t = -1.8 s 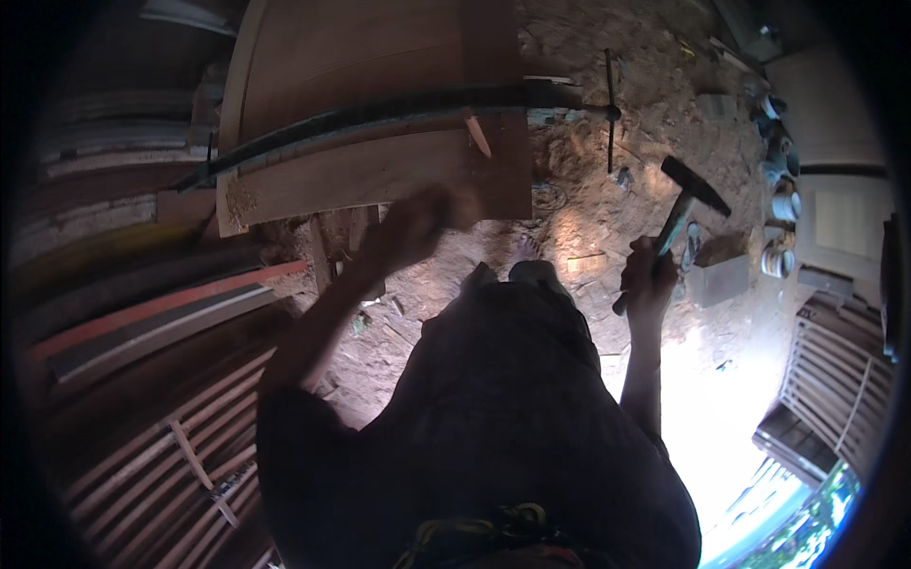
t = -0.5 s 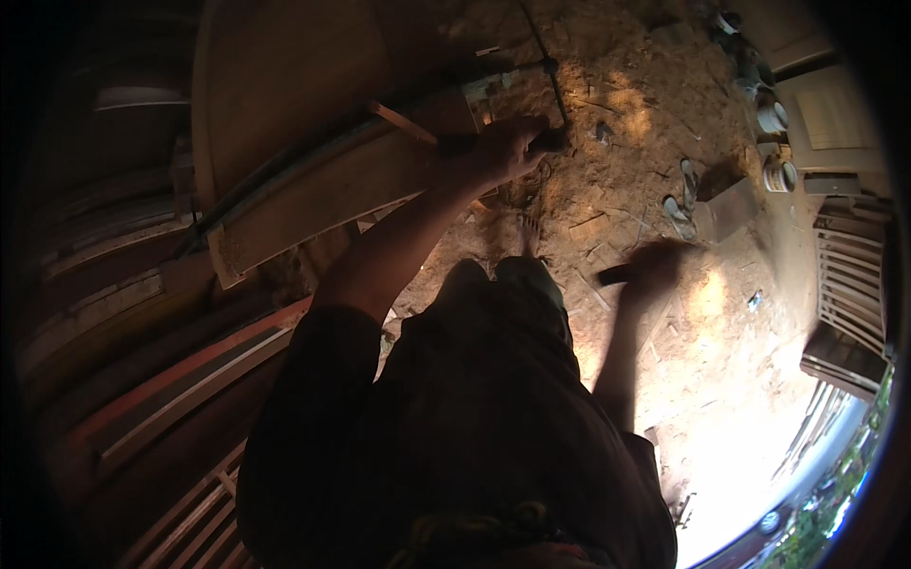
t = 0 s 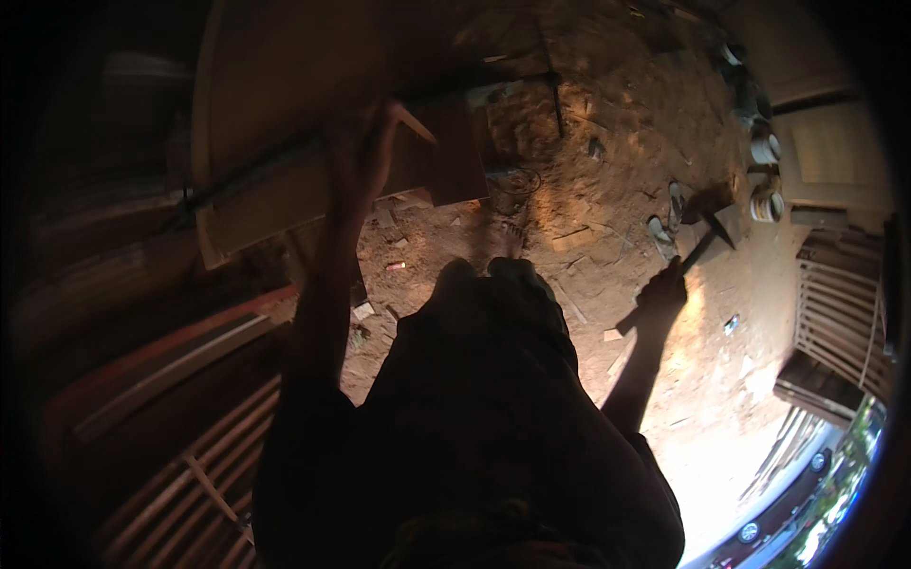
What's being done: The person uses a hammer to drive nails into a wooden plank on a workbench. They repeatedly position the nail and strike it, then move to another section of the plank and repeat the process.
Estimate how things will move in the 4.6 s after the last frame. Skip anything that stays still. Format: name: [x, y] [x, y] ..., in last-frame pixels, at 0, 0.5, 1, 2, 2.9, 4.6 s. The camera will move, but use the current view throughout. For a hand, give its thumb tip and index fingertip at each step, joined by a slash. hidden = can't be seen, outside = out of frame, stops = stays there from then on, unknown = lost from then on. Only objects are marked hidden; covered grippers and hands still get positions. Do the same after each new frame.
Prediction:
metal hammer with dark green handle: [690, 260] [587, 196] [378, 215] [321, 235] stops
wide chisel with mushroomed handle: [356, 137] [505, 222] [235, 336] [479, 173] [513, 183] [544, 174]
thin wooden dowel stick: [413, 122] [465, 170] [424, 201] [338, 276] [465, 296] [389, 291]
left hand: [422, 111]/[420, 99] [521, 214]/[521, 211] [217, 326]/[208, 327] [415, 284]/[397, 279] [418, 319]/[428, 306] [396, 301]/[395, 298]
right hand: [677, 259]/[661, 271] [584, 204]/[581, 222] [412, 233]/[406, 210] [468, 200]/[466, 164] [525, 188]/[509, 173] [537, 177]/[526, 163]

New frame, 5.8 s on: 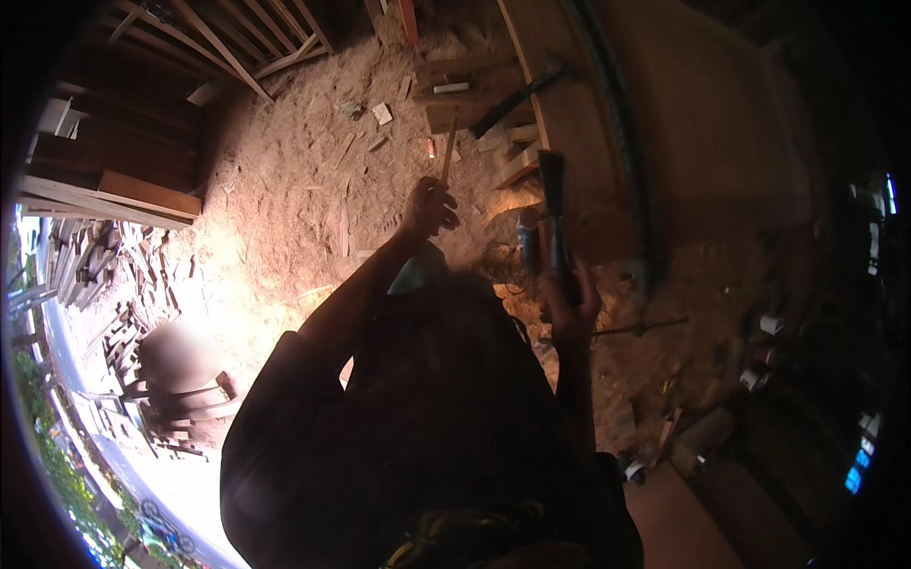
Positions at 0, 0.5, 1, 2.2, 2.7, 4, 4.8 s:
wide chisel with mushroomed handle: [557, 239] [469, 206] [447, 206] [456, 166] [433, 197] [447, 171] [438, 188]
left hand: [441, 182]/[444, 189] [445, 162]/[455, 171] [446, 167]/[457, 181] [439, 163]/[447, 178] [443, 168]/[453, 187] [441, 163]/[450, 187] [445, 192]/[447, 184]
right hand: [547, 280]/[562, 249] [468, 224]/[475, 199] [444, 215]/[456, 192] [445, 171]/[457, 156] [433, 197]/[445, 175] [438, 186]/[453, 164] [433, 188]/[450, 164]

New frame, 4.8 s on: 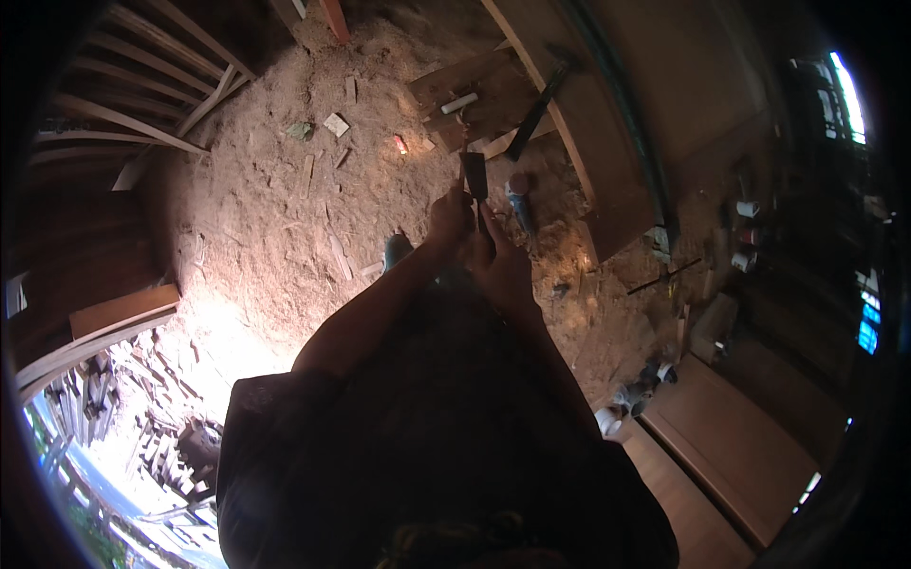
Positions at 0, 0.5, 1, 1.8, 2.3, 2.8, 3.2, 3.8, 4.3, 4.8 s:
wide chisel with mushroomed handle: [481, 216] [484, 188] [478, 218] [488, 203] [488, 199] [486, 204] [488, 188] [483, 200] [490, 203] [490, 190]
left hand: [465, 203]/[462, 193] [453, 184]/[464, 203] [459, 186]/[468, 206] [470, 193]/[469, 203] stops

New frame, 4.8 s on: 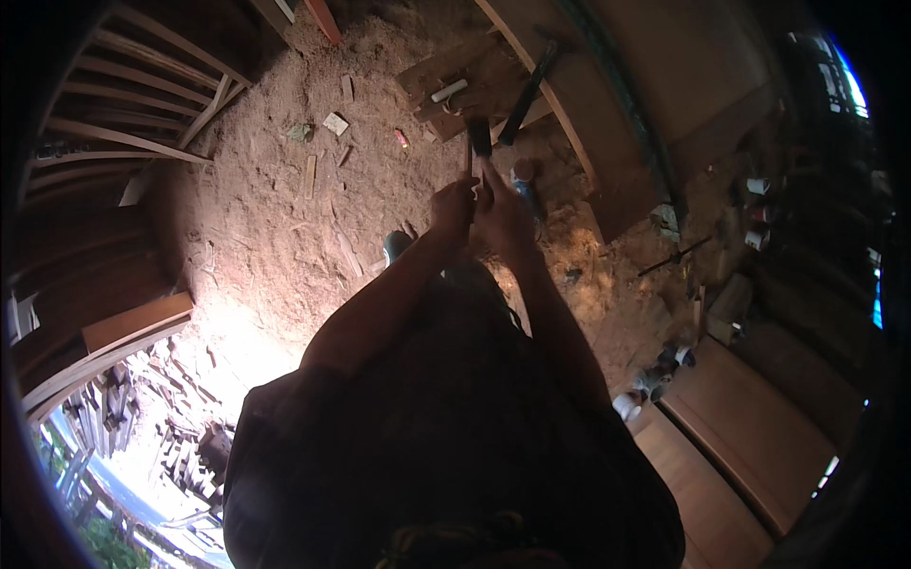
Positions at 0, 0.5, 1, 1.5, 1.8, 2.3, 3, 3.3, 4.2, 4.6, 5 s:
metal hammer with dark green handle: [530, 91] [530, 91] [530, 91] [530, 91] [530, 91] [530, 91] [569, 117] [604, 256] [647, 298] [655, 304] [750, 304]
wide chisel with mushroomed handle: [484, 179] [481, 190] [485, 175] [479, 199] [485, 185] [467, 124] [480, 114] stops
thin wooden dowel stick: [467, 161] [466, 161] [470, 159] [468, 166] [452, 168] [382, 184] [432, 185] [566, 208] [662, 176] [668, 202] [675, 197]
left hand: [468, 182]/[475, 190] [469, 183]/[474, 186] [469, 184]/[475, 187] [468, 182]/[470, 187] [444, 193]/[450, 200] [371, 213]/[392, 216] [420, 202]/[416, 171] [526, 164]/[523, 157] [624, 160]/[625, 150] [626, 189]/[631, 179] [633, 184]/[639, 175]
right hand: [479, 199]/[485, 165] [478, 201]/[483, 169] [480, 195]/[486, 162] [476, 205]/[482, 174] [480, 203]/[494, 172] [458, 144]/[484, 121] [531, 146]/[529, 156] [567, 271]/[562, 279] [608, 309]/[600, 322] [614, 309]/[604, 321] [706, 310]/[700, 309]

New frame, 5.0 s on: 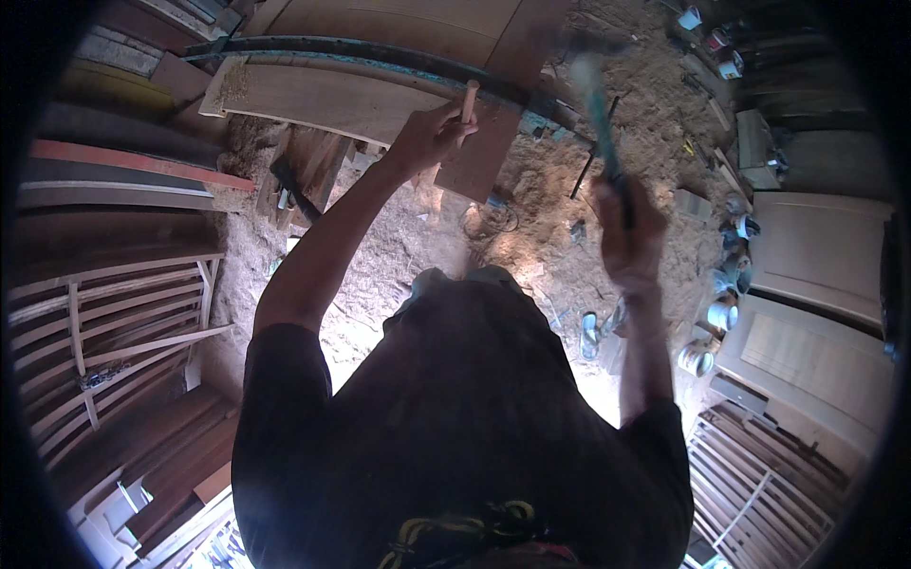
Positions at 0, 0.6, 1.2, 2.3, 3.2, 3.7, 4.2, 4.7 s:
metal hammer with dark green handle: [604, 131] [751, 228] [820, 297] [524, 150] [592, 218] [560, 207] [627, 252] [699, 313]
wide chisel with mushroomed handle: [298, 193] [298, 193] [298, 193] [298, 193] [298, 193] [303, 198] [508, 214] [532, 169]
thin wooden dowel stick: [468, 108] [459, 116] [465, 117] [460, 129] stops
left hand: [467, 127]/[470, 113] [469, 132]/[468, 125] [475, 132]/[473, 120] [457, 146]/[458, 141] [403, 196]/[405, 180] [302, 215]/[316, 198] [493, 242]/[513, 223] [530, 191]/[535, 180]
right hand: [604, 184]/[602, 188] [659, 175]/[635, 157] [633, 218]/[629, 213] [557, 206]/[567, 208] [590, 263]/[589, 277] [550, 250]/[555, 263] [604, 252]/[593, 261] [701, 306]/[679, 307]

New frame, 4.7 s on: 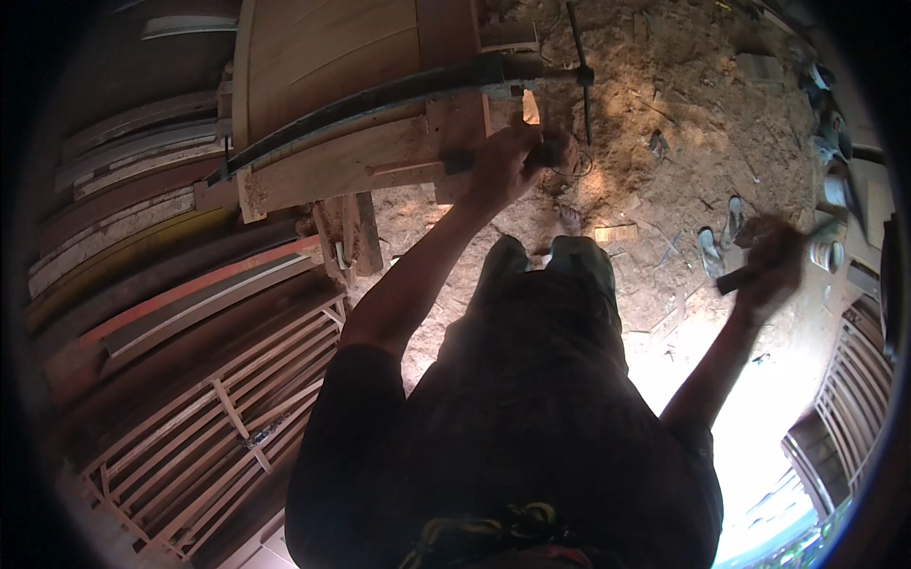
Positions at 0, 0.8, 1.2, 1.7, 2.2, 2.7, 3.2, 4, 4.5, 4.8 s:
metal hammer with dark green handle: [780, 256] [709, 259] [677, 210] [522, 163] [360, 170] [372, 171] stops
wide chisel with mushroomed handle: [501, 156] [448, 242] [396, 179] [430, 293] [382, 359] [437, 276] [428, 255] [413, 255] [372, 282] [373, 310]
thin wooden dowel stick: [406, 165] [406, 165] [405, 187] [403, 216] [355, 294] [446, 233] [423, 197] [419, 288] [385, 259] [399, 238]
left hand: [544, 157]/[540, 145] [494, 203]/[494, 192] [464, 151]/[458, 162] [487, 254]/[472, 259] [449, 296]/[430, 305] [525, 294]/[502, 258] [455, 217]/[462, 198] [426, 278]/[436, 271] [396, 260]/[410, 252] [437, 232]/[431, 237]
right hand: [785, 240]/[761, 242] [690, 251]/[681, 269] [668, 200]/[660, 219] [539, 186]/[543, 170] [391, 194]/[394, 172] [485, 200]/[464, 222] [457, 233]/[455, 222] [438, 214]/[451, 212] [436, 254]/[409, 230] [427, 277]/[411, 262]

